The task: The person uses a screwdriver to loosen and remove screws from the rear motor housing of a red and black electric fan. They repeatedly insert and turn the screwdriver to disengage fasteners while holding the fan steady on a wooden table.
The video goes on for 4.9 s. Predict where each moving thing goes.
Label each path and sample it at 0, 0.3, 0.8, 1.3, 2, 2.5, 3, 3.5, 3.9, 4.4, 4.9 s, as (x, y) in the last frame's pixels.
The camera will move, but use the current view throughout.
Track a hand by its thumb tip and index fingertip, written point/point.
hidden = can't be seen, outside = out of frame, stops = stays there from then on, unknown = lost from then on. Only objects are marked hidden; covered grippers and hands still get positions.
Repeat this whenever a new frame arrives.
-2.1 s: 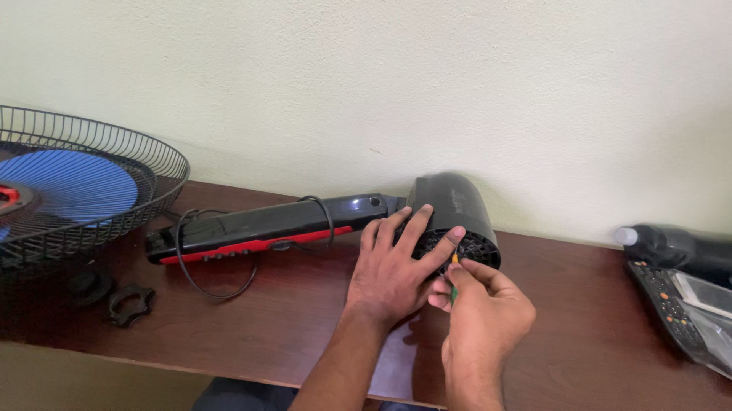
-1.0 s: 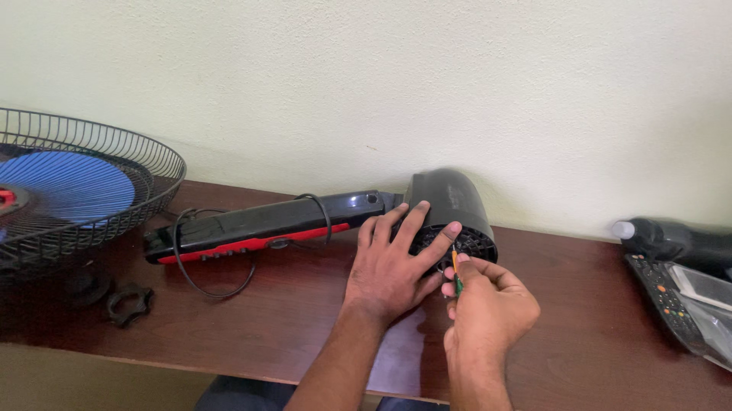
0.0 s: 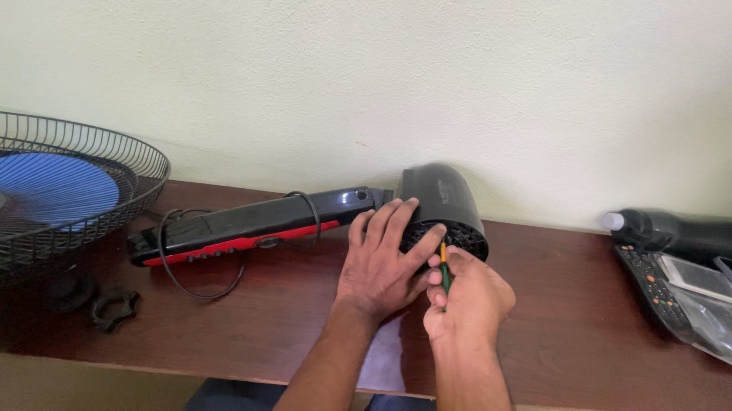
left hand: (441, 272)/(442, 226) (436, 273)/(443, 243) (442, 292)/(441, 238) (441, 292)/(436, 248) (446, 298)/(446, 268) (445, 296)/(443, 264) (444, 274)/(433, 223) (432, 260)/(427, 201) (433, 268)/(424, 202) (435, 260)/(427, 201) (440, 264)/(437, 215)
right hand: (454, 253)/(448, 247) (455, 252)/(454, 257) (453, 257)/(460, 261) (464, 259)/(466, 258) (480, 250)/(473, 257) (444, 261)/(457, 263) (453, 254)/(461, 267) (437, 266)/(463, 268) (449, 256)/(459, 269) (445, 266)/(472, 266) (457, 253)/(454, 284)

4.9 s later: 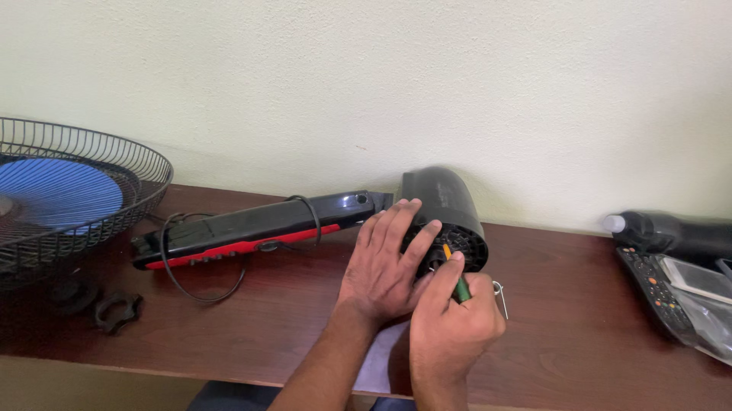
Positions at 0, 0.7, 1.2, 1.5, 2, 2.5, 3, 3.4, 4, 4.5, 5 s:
left hand: (440, 268)/(436, 219) (441, 272)/(435, 237) (442, 270)/(438, 234) (437, 272)/(436, 236) (441, 271)/(440, 239) (438, 270)/(439, 237) (433, 270)/(425, 210) stops
right hand: (455, 257)/(453, 288) (466, 268)/(470, 287) (453, 271)/(478, 274) (457, 260)/(459, 294) (468, 268)/(473, 283) (455, 275)/(473, 274) (453, 271)/(442, 297) (456, 275)/(448, 299) (471, 281)/(464, 294) (457, 279)/(473, 290) (448, 283)/(469, 285)

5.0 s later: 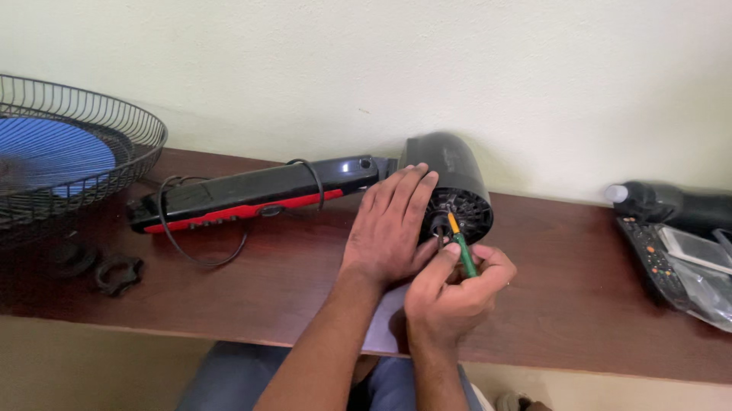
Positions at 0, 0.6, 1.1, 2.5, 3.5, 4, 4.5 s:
green and yellow screwdriver: (461, 243) (454, 241) (449, 243) (507, 262) (479, 262) (464, 261) (454, 273)
left hand: (441, 239)/(431, 171) (442, 236)/(429, 169) (436, 236)/(429, 169) (435, 246)/(423, 166) (444, 244)/(432, 183) (428, 231)/(425, 183) (439, 243)/(416, 170)
right hand: (454, 247)/(474, 250) (449, 237)/(460, 250) (451, 238)/(443, 249) (500, 244)/(528, 253) (500, 241)/(474, 250) (425, 241)/(448, 240) (436, 241)/(448, 256)

